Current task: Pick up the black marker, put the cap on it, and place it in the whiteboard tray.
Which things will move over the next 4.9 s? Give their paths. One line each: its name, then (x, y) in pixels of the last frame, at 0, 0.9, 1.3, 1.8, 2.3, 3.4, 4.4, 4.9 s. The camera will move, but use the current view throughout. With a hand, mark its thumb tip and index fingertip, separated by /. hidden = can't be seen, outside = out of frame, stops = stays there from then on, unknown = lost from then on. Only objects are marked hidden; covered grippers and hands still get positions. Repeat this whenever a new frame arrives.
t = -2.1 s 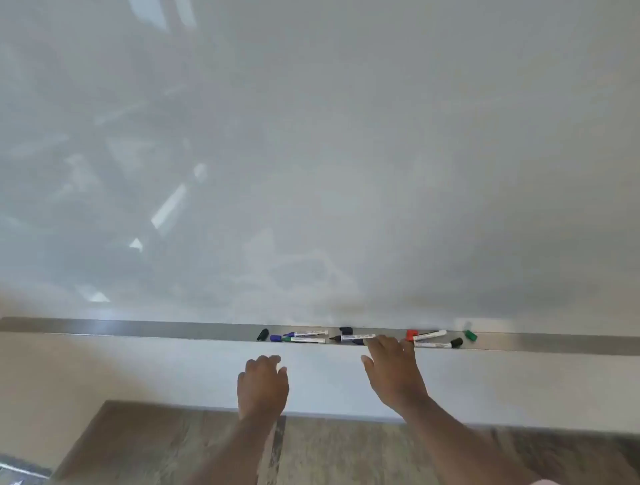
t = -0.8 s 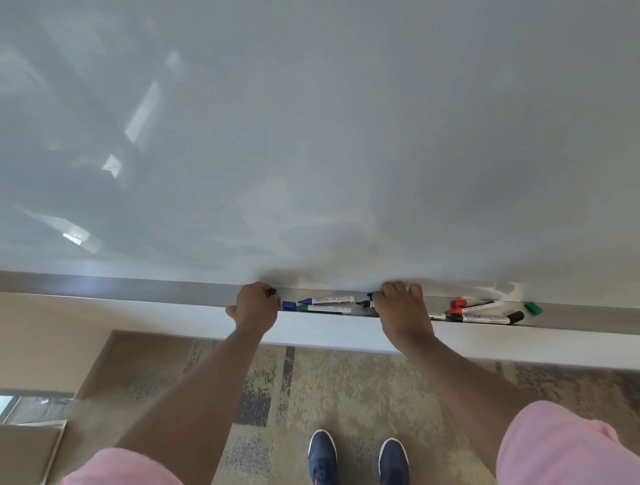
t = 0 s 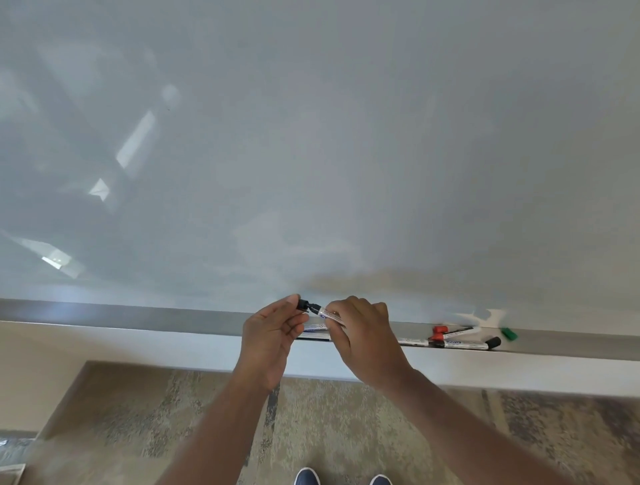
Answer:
black marker with white barrel: (328, 315) (312, 325) (244, 321) (227, 330) (230, 329) stops
black marker cap: (303, 305) (293, 321) (223, 319) (207, 328) stops
black marker with white barrel: (411, 342) (411, 342) (411, 342) (411, 342) (411, 342) (396, 341) (410, 318) (381, 318)
black marker cap: (360, 324) (360, 324) (360, 324) (360, 324) (360, 324) hidden (361, 313) (342, 307)
left hand: (295, 301)/(301, 301) (283, 317)/(283, 315) (215, 315)/(215, 319) (195, 326)/(203, 331) (192, 321)/(201, 335) (351, 340)/(364, 333) (354, 312)/(362, 307) (337, 301)/(340, 301)
right hand: (330, 318)/(328, 314) (303, 325)/(301, 323) (268, 324)/(257, 328) (253, 333)/(240, 334) (263, 331)/(251, 334) (408, 351)/(405, 342) (413, 328)/(405, 318) (390, 327)/(381, 314)

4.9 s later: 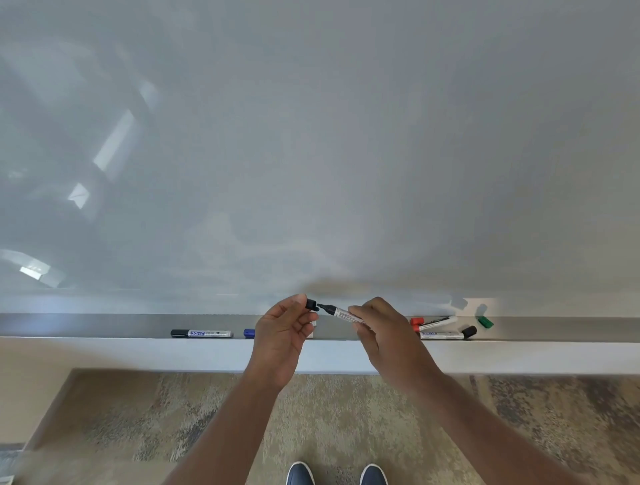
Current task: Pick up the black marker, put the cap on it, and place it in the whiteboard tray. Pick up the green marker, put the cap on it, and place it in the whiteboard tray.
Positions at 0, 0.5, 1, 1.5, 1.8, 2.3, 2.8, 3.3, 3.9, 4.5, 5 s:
black marker with white barrel: (345, 315) (333, 319) (320, 324) (262, 321) (207, 319) (200, 320) (200, 324) stops
black marker cap: (311, 305) (314, 314) (305, 316) (241, 317) (189, 316) (182, 323) stops
green marker: (278, 334) (278, 334) (278, 334) (278, 334) (278, 334) (278, 334) (278, 334) (278, 334) (272, 334) (327, 319) (506, 315)
left hand: (304, 299)/(308, 299) (305, 308)/(306, 305) (292, 310)/(296, 309) (229, 310)/(229, 313) (180, 312)/(176, 316) (170, 320)/(172, 322) (167, 322)/(173, 325) (177, 317)/(182, 313) (221, 324)/(224, 316) (276, 322)/(282, 314) (447, 323)/(453, 320)
right hand: (357, 323)/(348, 311) (342, 327)/(334, 313) (326, 335)/(318, 326) (282, 325)/(275, 321) (243, 332)/(231, 335) (232, 331)/(217, 329) (231, 330)/(218, 330) (283, 334)/(285, 330) (297, 349)/(295, 336) (339, 329)/(336, 322) (501, 326)/(504, 317)

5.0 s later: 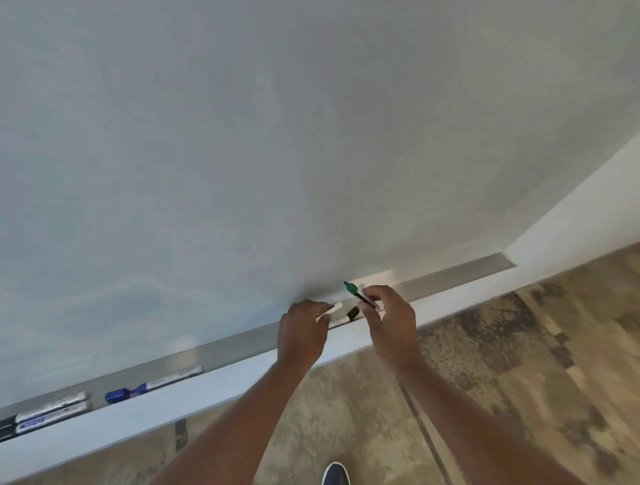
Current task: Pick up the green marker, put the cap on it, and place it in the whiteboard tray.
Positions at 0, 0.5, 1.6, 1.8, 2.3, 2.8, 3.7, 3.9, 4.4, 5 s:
green marker: (361, 295) (424, 275) (331, 307) (295, 318) (227, 354) (155, 389) (91, 384) (93, 383) (101, 389) (114, 393)
green marker cap: hidden hidden (285, 305) (256, 313) (211, 352) (146, 386) (68, 391) (66, 392) (59, 401) (62, 411)
left hand: (326, 313)/(331, 308) (359, 301)/(369, 296) (275, 310)/(283, 303) (246, 317)/(255, 309) (208, 349)/(207, 339) (156, 379)/(158, 374) (82, 388)/(94, 391) (82, 389)/(92, 397) (76, 392)/(91, 386) (114, 416)/(109, 403)
right hand: (365, 304)/(365, 295) (415, 290)/(416, 284) (339, 317)/(330, 308) (312, 323)/(302, 315) (262, 348)/(250, 343) (205, 374)/(195, 371) (169, 383)/(156, 388) (170, 385)/(157, 391) (178, 368)/(165, 373) (176, 389)/(176, 378)

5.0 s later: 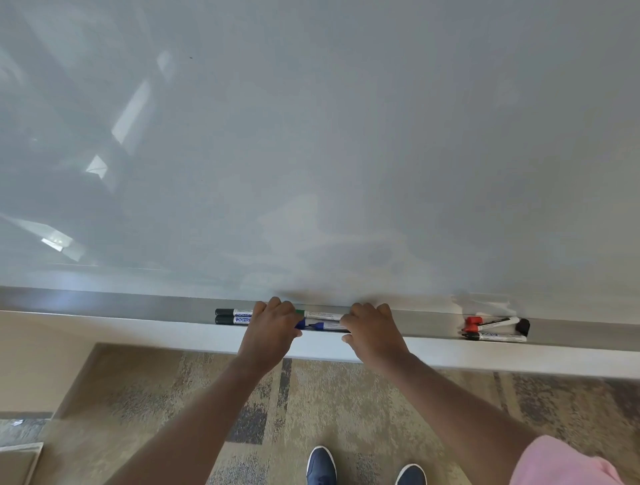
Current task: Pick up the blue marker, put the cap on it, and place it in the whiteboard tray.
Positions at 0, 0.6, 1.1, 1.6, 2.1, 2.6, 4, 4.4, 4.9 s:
blue marker: (330, 326) (331, 328) (350, 303) (357, 300) (361, 307) (352, 309) (324, 318) stops
blue marker cap: (301, 324) (299, 324) (300, 303) (314, 298) (335, 305) (327, 310) (302, 317) (297, 317) (297, 317)
left hand: (296, 340)/(295, 328) (298, 329)/(302, 320) (297, 308)/(305, 298) (312, 308)/(316, 293) (318, 306)/(328, 294) (314, 310)/(319, 302) (276, 314)/(289, 324) (351, 322)/(357, 317) (442, 321)/(448, 311)
right hand: (347, 339)/(348, 329) (349, 334)/(349, 328) (366, 312)/(364, 312) (382, 313)/(377, 309) (380, 318)/(374, 312) (366, 316)/(358, 308) (360, 328)/(338, 313) (424, 328)/(412, 327) (513, 346)/(509, 336)

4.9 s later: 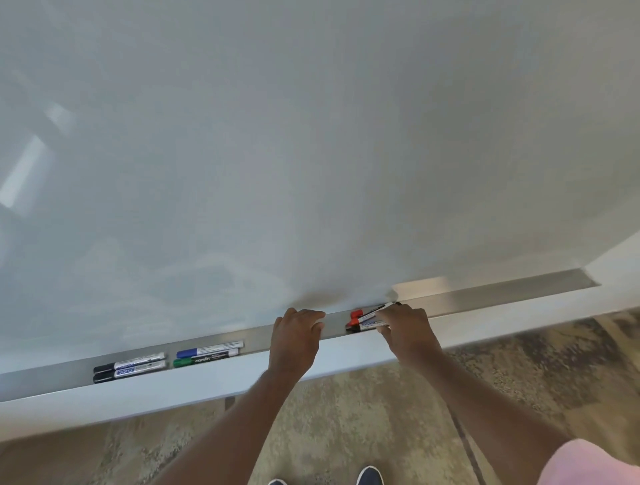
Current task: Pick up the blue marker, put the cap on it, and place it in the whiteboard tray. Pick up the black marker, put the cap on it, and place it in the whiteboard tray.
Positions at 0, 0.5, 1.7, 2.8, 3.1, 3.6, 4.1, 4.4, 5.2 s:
black marker with white barrel: (367, 326) (366, 325) (459, 301) (369, 304) (345, 313) (325, 318) (309, 331) (282, 335) (275, 344)
black marker cap: hidden hidden (407, 306) (333, 300) (310, 307) (296, 316) (288, 334) (260, 337) (257, 348)
left hand: (316, 322)/(322, 311) (331, 316)/(337, 305) (407, 311)/(402, 317) (325, 301)/(329, 298) (300, 308)/(306, 305) (285, 312)/(289, 311) (278, 332)/(280, 330) (253, 338)/(258, 333) (238, 359)/(245, 363)
right hand: (383, 329)/(379, 321) (385, 328)/(379, 323) (459, 305)/(457, 299) (386, 313)/(378, 307) (362, 321)/(355, 314) (340, 326)/(332, 318) (323, 339)/(315, 333) (303, 337)/(283, 330) (298, 344)/(279, 337)

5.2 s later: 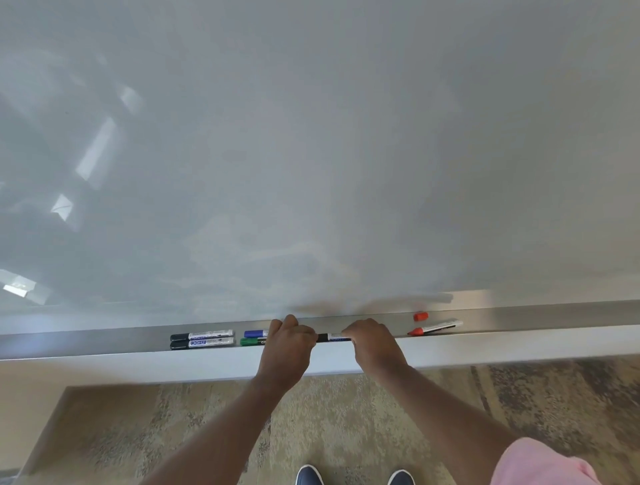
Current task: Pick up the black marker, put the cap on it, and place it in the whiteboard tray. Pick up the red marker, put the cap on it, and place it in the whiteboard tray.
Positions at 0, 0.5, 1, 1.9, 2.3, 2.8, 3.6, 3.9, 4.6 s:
red marker: (435, 327) (435, 327) (431, 331) (492, 327) (503, 322) (512, 317) (451, 319) (438, 325) (405, 326)
red marker cap: (420, 316) (420, 316) (420, 316) (431, 316) (438, 318) (437, 308) (403, 301) (394, 311) (375, 318)
left hand: (303, 346)/(310, 351) (317, 337)/(319, 340) (384, 319)/(389, 312) (419, 324)/(434, 315) (437, 321)/(436, 325) (442, 309)/(449, 304) (401, 300)/(410, 297) (390, 305)/(394, 299) (368, 317)/(373, 311)
right hand: (363, 340)/(343, 330) (368, 338)/(355, 332) (453, 331)/(433, 319) (494, 333)/(490, 328) (502, 331)/(499, 324) (506, 323)/(502, 319) (455, 328)/(442, 320) (444, 335)/(432, 321) (411, 331)/(400, 319)

